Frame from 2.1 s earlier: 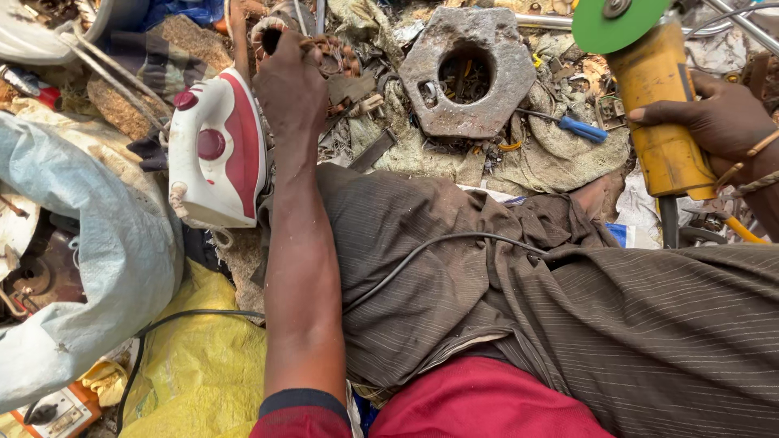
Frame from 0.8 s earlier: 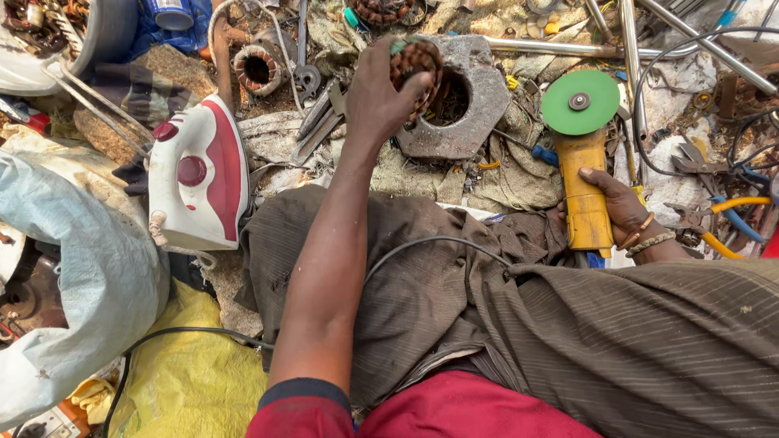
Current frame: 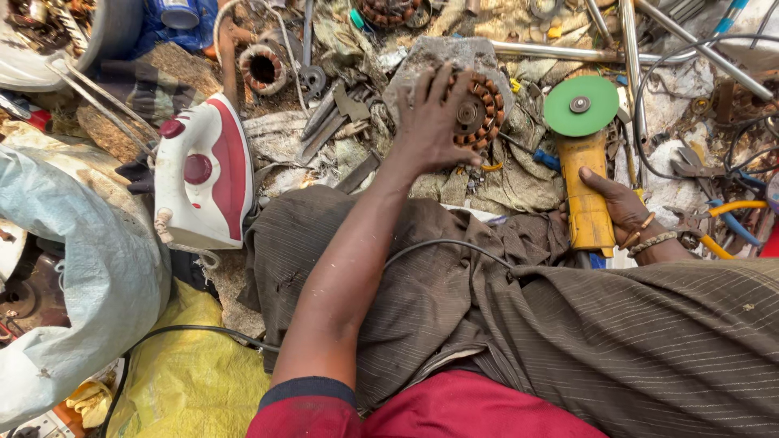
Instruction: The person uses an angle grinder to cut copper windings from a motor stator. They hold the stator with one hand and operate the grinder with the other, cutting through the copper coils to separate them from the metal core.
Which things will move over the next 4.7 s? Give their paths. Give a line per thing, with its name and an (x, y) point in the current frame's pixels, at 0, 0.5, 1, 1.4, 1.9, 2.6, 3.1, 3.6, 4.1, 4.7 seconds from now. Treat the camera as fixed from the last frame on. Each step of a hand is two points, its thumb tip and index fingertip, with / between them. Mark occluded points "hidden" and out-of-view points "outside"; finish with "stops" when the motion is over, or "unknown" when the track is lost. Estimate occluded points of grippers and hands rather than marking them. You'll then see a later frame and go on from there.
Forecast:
yellow angle grinder with green disc: (584, 163) (583, 163) (619, 123) (604, 106) (598, 117) (597, 123) (598, 121) (611, 117) (603, 124) (593, 129)
round motor stator with copper windings: (465, 112) (445, 105) (460, 112) (469, 116) (468, 109) (472, 113) (473, 109) (472, 118) stops
left hand: (475, 170)/(463, 76) (460, 157)/(440, 62) (455, 156)/(440, 66) (455, 156)/(447, 74) (463, 155)/(449, 68) (460, 134)/(456, 57) (466, 156)/(449, 73) (461, 150)/(450, 69) (461, 155)/(451, 73) (459, 150)/(451, 76)
right hand: (584, 176)/(569, 188) (575, 183)/(569, 186) (604, 162)/(628, 132) (596, 149)/(633, 97) (593, 161)/(626, 109) (590, 168)/(619, 111) (593, 168)/(621, 103) (604, 166)/(634, 102) (596, 170)/(624, 112) (586, 169)/(609, 103)

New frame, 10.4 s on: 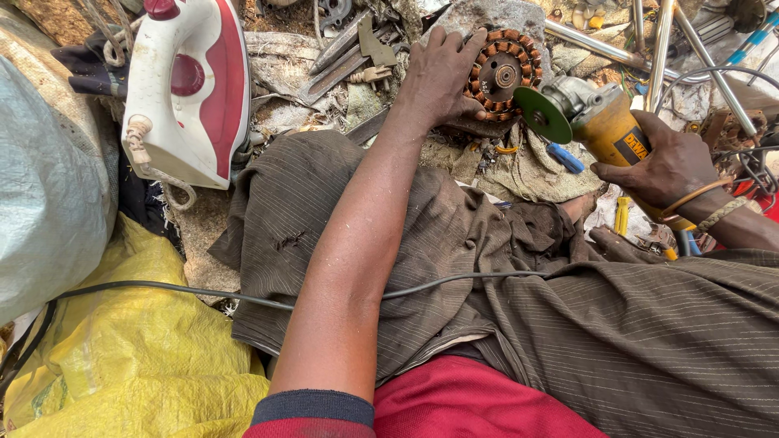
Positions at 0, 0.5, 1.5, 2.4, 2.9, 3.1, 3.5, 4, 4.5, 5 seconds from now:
yellow angle grinder with green disc: (611, 131) (634, 121) (624, 120) (631, 122) (624, 119) (622, 118) (621, 120) (633, 128) (625, 128) (623, 130)
left hand: (473, 110)/(481, 31) (468, 108)/(479, 30) (485, 120)/(478, 28) (474, 122)/(476, 39) (477, 119)/(475, 33) (483, 125)/(475, 36) (481, 124)/(474, 36) (478, 125)/(481, 29) (455, 78)/(481, 33) (452, 77)/(481, 34)
right hand: (599, 175)/(633, 124) (612, 163)/(653, 109) (604, 163)/(643, 103) (614, 168)/(652, 113) (605, 166)/(645, 105) (606, 163)/(644, 101) (604, 164)/(642, 103) (616, 168)/(647, 125) (610, 169)/(641, 124) (604, 170)/(640, 122)

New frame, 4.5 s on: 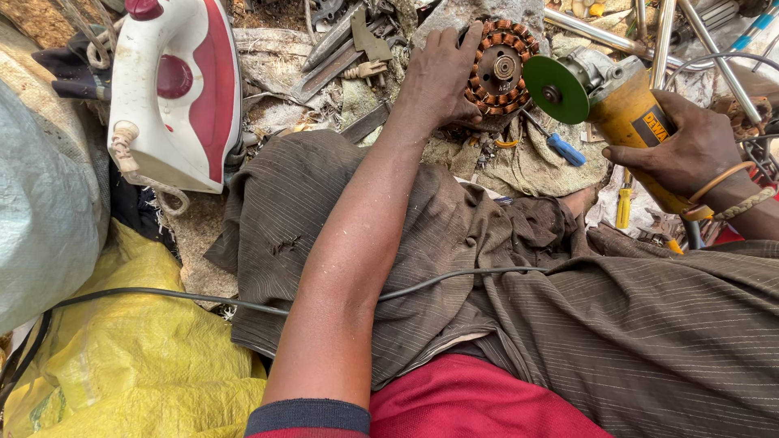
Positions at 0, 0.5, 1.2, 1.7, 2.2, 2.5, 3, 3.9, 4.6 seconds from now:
left hand: (451, 67)/(476, 19) (448, 66)/(477, 20) (454, 70)/(478, 21) (470, 113)/(478, 21) (454, 72)/(475, 17) (453, 74)/(475, 21) (455, 76)/(475, 21) (463, 104)/(465, 36) (469, 106)/(465, 44)

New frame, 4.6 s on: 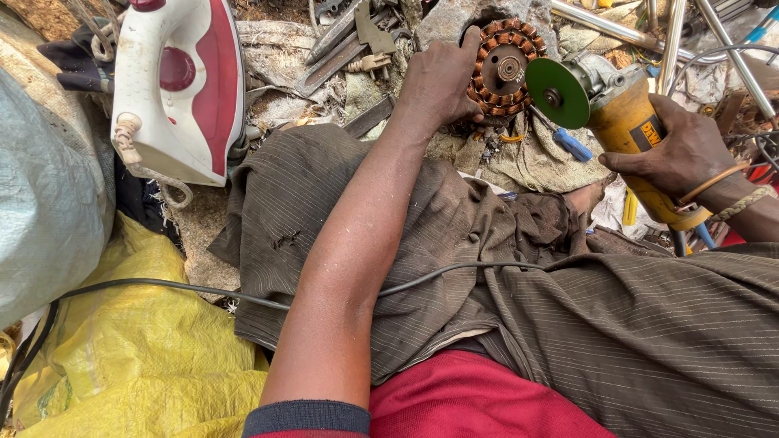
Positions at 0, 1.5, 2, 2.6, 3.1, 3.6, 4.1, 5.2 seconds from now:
yellow angle grinder with green disc: (626, 123) (633, 119) (624, 123) (628, 127) (641, 114) (636, 121) (628, 122) (646, 118)
left hand: (473, 104)/(469, 41) (471, 113)/(478, 23) (470, 111)/(479, 24) (476, 120)/(479, 27) (481, 110)/(481, 30) (467, 108)/(483, 22) (468, 76)/(480, 25) (481, 120)/(480, 17)
right hand: (609, 163)/(642, 122) (617, 164)/(652, 105) (608, 165)/(642, 120) (614, 167)/(650, 124) (624, 159)/(655, 113) (623, 163)/(654, 113) (614, 166)/(653, 123) (628, 159)/(654, 120)

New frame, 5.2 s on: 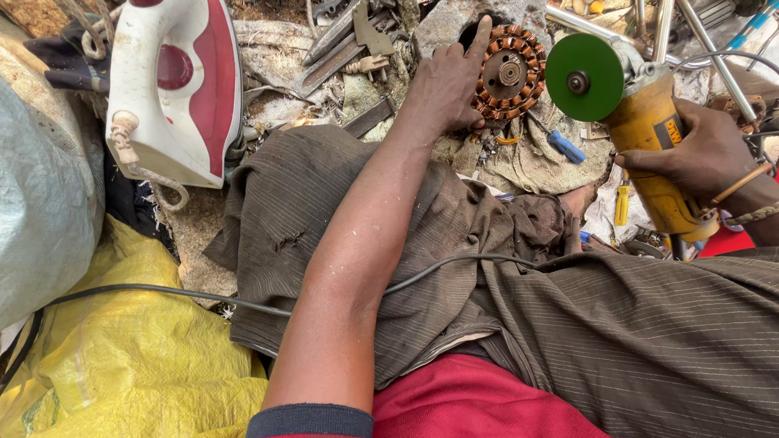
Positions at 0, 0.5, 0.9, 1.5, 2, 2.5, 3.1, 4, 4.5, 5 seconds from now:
yellow angle grinder with green disc: (643, 124) (627, 125) (622, 132) (629, 136) (637, 126) (626, 130) (626, 135) (671, 96) (617, 144) (622, 132)
left hand: (480, 122)/(482, 19) (480, 114)/(483, 25) (476, 110)/(483, 25) (488, 126)/(482, 33) (485, 117)/(477, 34) (475, 109)/(481, 31) (484, 111)/(489, 24) (657, 239)/(625, 156) (473, 62)/(462, 72) (484, 63)/(467, 63)
right hand: (625, 163)/(649, 126) (612, 167)/(648, 129) (605, 175)/(639, 124) (616, 177)/(647, 141) (621, 167)/(654, 124) (613, 170)/(647, 125) (613, 176)/(646, 141) (638, 139)/(630, 101) (601, 195)/(631, 130) (603, 186)/(633, 143)

